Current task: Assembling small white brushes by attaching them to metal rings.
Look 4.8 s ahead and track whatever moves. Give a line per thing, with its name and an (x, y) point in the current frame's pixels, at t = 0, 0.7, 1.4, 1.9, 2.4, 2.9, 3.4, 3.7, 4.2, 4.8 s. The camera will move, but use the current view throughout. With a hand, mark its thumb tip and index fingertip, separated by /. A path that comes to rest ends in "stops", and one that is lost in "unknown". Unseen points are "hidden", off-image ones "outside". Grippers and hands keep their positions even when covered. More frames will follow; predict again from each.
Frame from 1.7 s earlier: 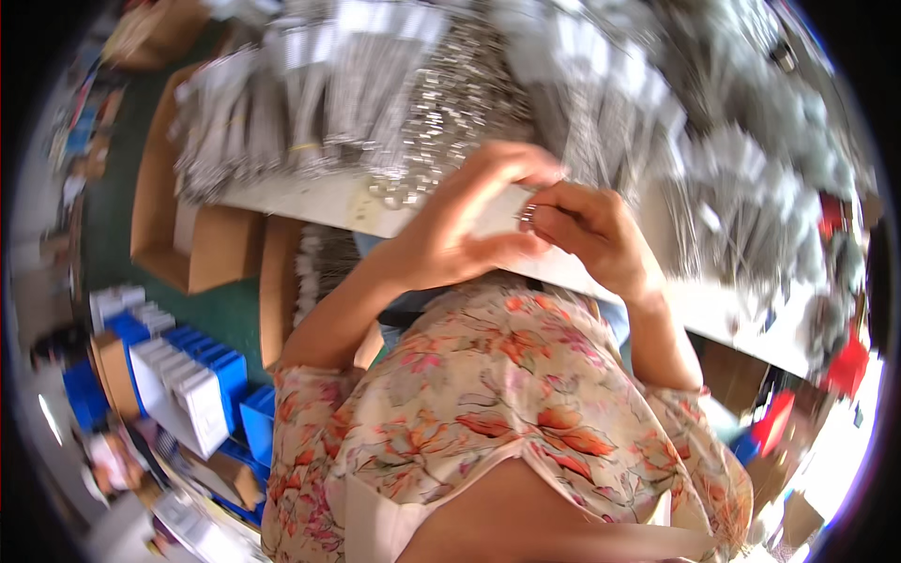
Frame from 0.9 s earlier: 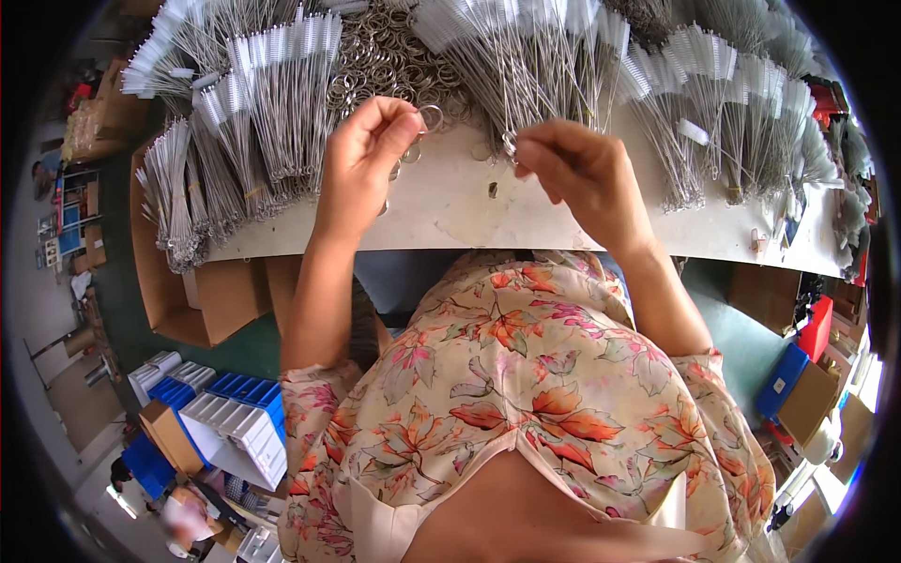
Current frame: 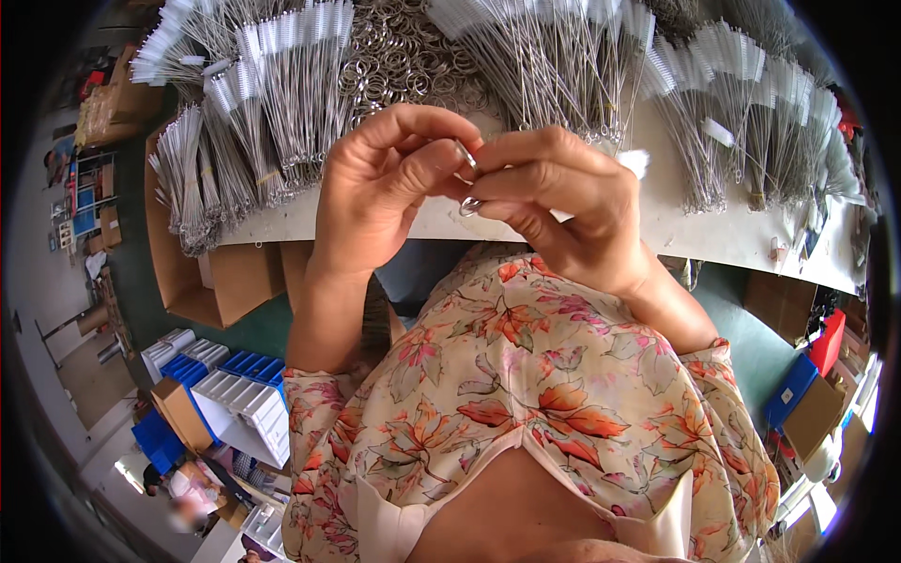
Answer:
metal split ring: (465, 158) (448, 169) (447, 146) (445, 144) (427, 188) stops
bunch of white wire brushes: (563, 183) (485, 147) (474, 173) (473, 161) (530, 180) stops
bunch of white wire brushes: hidden hidden hidden hidden hidden hidden hidden (734, 135) (778, 133) (778, 67)
left hand: (443, 153)/(461, 127) (430, 185)/(397, 107) (433, 166)/(415, 95) (427, 156)/(422, 90) (301, 72)/(289, 80) (254, 66)/(255, 53) (202, 157)/(201, 163) (204, 151)/(205, 159) (173, 140)/(173, 144) (252, 101)/(276, 85)
right hand: (489, 203)/(483, 185) (490, 153)/(471, 152) (482, 157)/(462, 142) (473, 148)/(459, 135) (483, 150)/(483, 144) (623, 45)/(627, 41) (764, 93)/(750, 83) (744, 155)/(743, 145) (778, 145)/(779, 144) (771, 76)/(770, 70)

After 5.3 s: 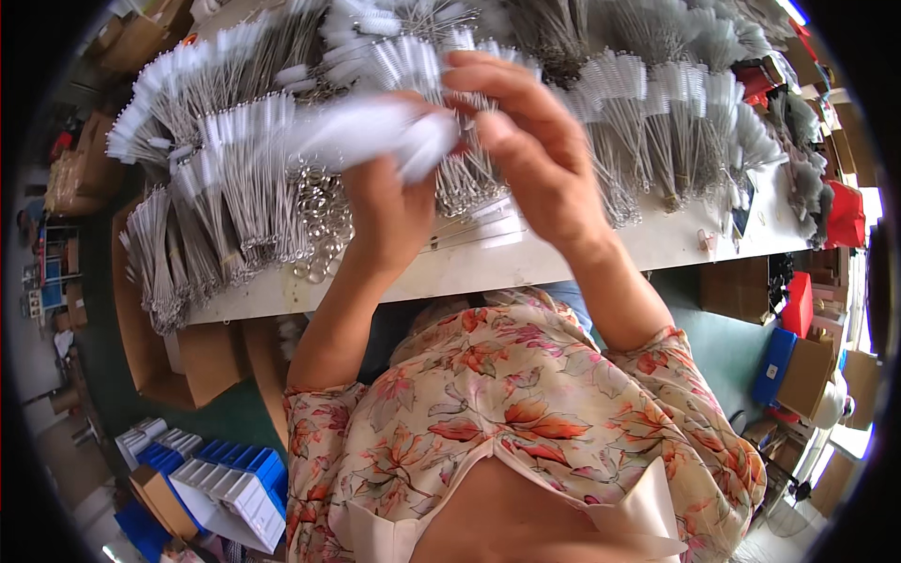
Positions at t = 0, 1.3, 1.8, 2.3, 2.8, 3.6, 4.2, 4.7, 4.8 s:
metal split ring: hidden (363, 256) (344, 262) (363, 232) (354, 216) (332, 224) (275, 231) hidden hidden
bunch of white wire brushes: (472, 232) (472, 232) (412, 250) (395, 265) (391, 260) (366, 243) (299, 273) (269, 365) (290, 365)
bunch of white wire brushes: (408, 138) (648, 230) (413, 262) (405, 218) (377, 226) (376, 225) (342, 249) (277, 359) (298, 360)
left hand: (436, 130)/(434, 99) (349, 255)/(337, 249) (328, 242)/(337, 222) (349, 240)/(350, 192) (333, 217)/(339, 166) (314, 202)/(339, 196) (247, 210)/(283, 193) (291, 325)/(292, 328) (322, 331)/(324, 325)
right hand: (482, 120)/(456, 93) (581, 240)/(577, 234) (383, 270)/(379, 265) (411, 220)/(401, 229) (383, 236)/(382, 218) (380, 226)/(374, 222) (338, 239)/(330, 222) (399, 275)/(395, 269) (395, 275)/(389, 271)

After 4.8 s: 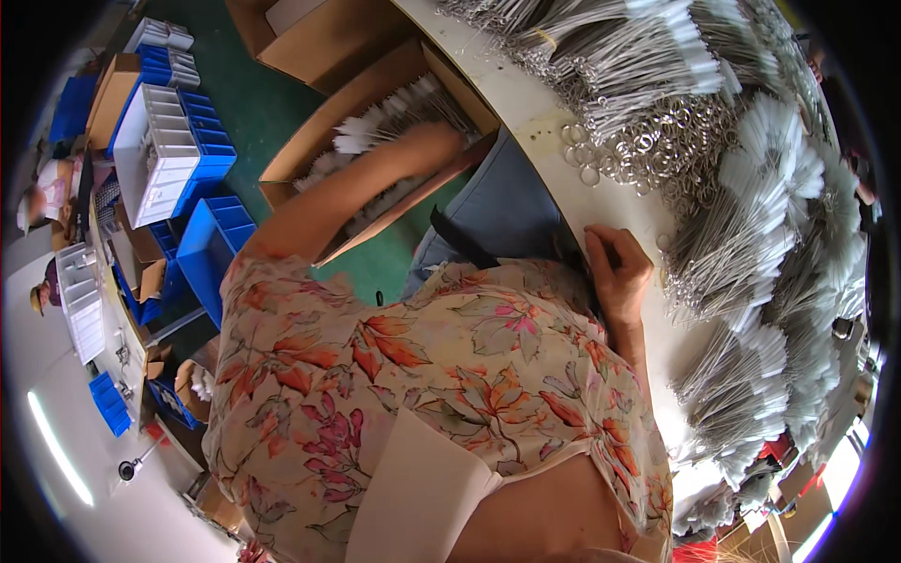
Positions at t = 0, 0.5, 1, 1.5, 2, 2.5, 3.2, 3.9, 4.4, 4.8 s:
bunch of white wire brushes: hidden hidden hidden hidden hidden hidden (828, 362) (812, 234) (792, 230) (871, 274)
left hand: (447, 154)/(452, 152) (455, 157)/(453, 154) outside outside (764, 37)/(756, 30) (736, 45)/(731, 38) unknown
right hand: (591, 239)/(593, 231) (596, 237)/(599, 232) (587, 250)/(589, 244) (781, 304)/(783, 295) (791, 176)/(789, 177) (862, 212)/(859, 204) (818, 357)/(817, 363) (802, 243)/(810, 249) (787, 249)/(796, 244) unknown

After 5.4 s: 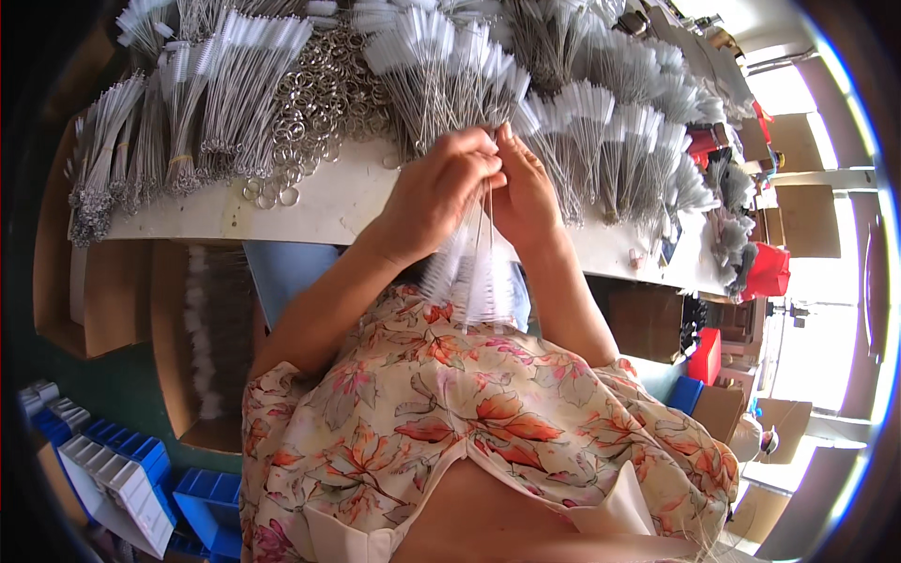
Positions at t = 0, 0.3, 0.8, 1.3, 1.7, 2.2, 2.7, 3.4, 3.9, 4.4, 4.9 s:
bunch of white wire brushes: (476, 239) (593, 197) (466, 264) (417, 170) (457, 203) (490, 195) (473, 193) (485, 185) (403, 173) (369, 181) (423, 207)
metal split ring: hidden hidden hidden (368, 154) (389, 172) (383, 196) (365, 212) (367, 227) (359, 188) (352, 163) (338, 219)
left hand: (485, 176)/(492, 160) (448, 238)/(458, 210) (395, 253)/(397, 230) (357, 143)/(363, 144) (388, 141)/(390, 122) (386, 148)/(401, 142) (375, 166)/(390, 156) (373, 197)/(386, 167) (381, 173)/(375, 98) (363, 151)/(366, 79) (231, 78)/(215, 85)
right hand: (514, 130)/(490, 133) (526, 201)/(531, 209) (456, 245)/(456, 253) (418, 173)/(412, 164) (412, 181)/(409, 168) (414, 209)/(412, 187) (397, 212)/(397, 194) (408, 217)/(398, 193) (424, 153)/(407, 163) (386, 166)/(384, 172) (488, 122)/(491, 120)

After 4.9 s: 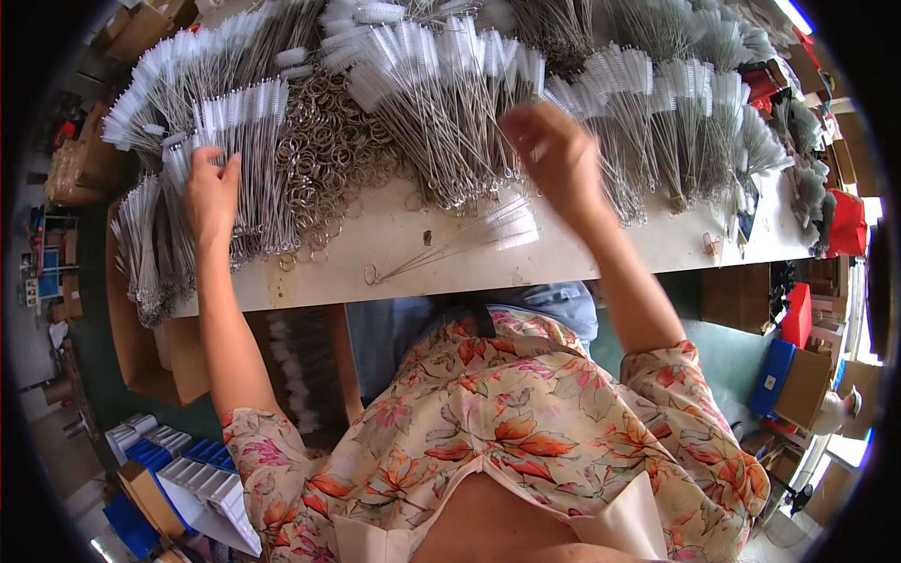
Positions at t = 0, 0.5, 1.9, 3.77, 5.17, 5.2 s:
bunch of white wire brushes: (458, 245) (458, 245) (458, 245) (458, 245) (407, 258) (409, 256)
metal split ring: (372, 274) (372, 274) (372, 274) hidden (395, 250) (397, 249)
bunch of white wire brushes: hidden (613, 49) (743, 214) (597, 269) (434, 268) (435, 266)
left hand: (234, 153)/(223, 162) (223, 137)/(219, 137) (146, 221)/(147, 216) (542, 229)/(542, 171) (379, 249)/(392, 238) (381, 249)/(395, 236)
right hand: (506, 131)/(509, 128) (604, 78)/(593, 82) (723, 222)/(724, 220) (606, 177)/(583, 180) (416, 271)/(414, 267) (418, 269)/(417, 268)

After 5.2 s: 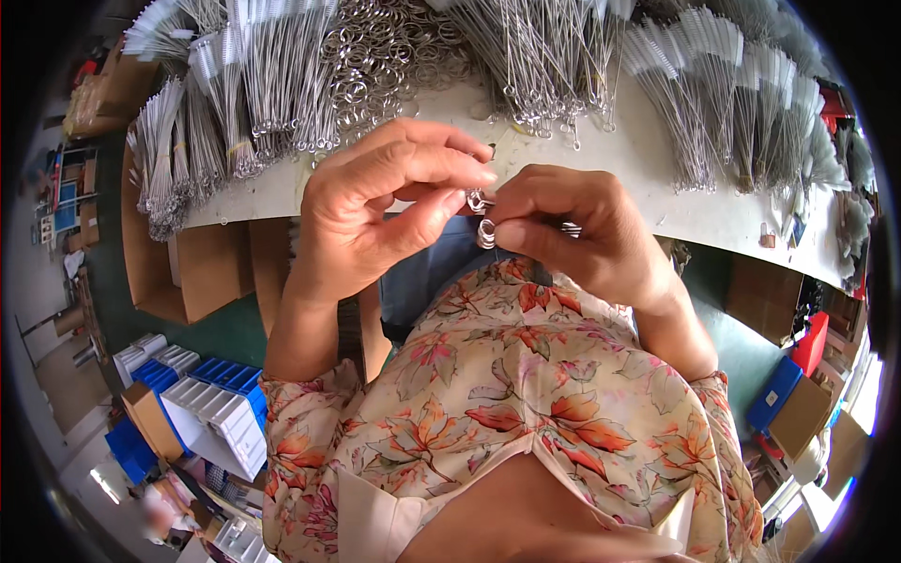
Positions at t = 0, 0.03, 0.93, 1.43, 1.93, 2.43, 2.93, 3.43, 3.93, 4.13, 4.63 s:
bunch of white wire brushes: (479, 205) (483, 203) (507, 202) (502, 202) (503, 204) (495, 199) (495, 199) (506, 214) (502, 207) (498, 207) (484, 202)
metal split ring: (473, 194) (476, 194) (473, 126) (458, 122) (458, 114) (454, 118) (453, 116) (446, 120) (461, 122) (453, 117) (439, 129)
bunch of white wire brushes: (528, 232) (530, 230) (566, 168) (534, 171) (523, 163) (531, 175) (525, 169) (517, 169) (533, 174) (529, 177) (541, 208)
left hand: (447, 189)/(471, 175) (451, 190)/(478, 173) (452, 133)/(499, 83) (449, 146)/(472, 87) (439, 130)/(483, 80) (441, 135)/(472, 80) (446, 135)/(472, 84) (447, 148)/(469, 92) (464, 147)/(488, 100) (459, 147)/(482, 101) (455, 146)/(464, 122)
right hand: (500, 232)/(495, 223) (506, 231)/(500, 226) (528, 164)/(526, 143) (524, 131)/(509, 116) (517, 150)/(507, 159) (523, 122)/(506, 114) (516, 131)/(513, 112) (506, 167)/(495, 148) (534, 137)/(515, 113) (537, 145)/(510, 127) (516, 177)/(501, 169)

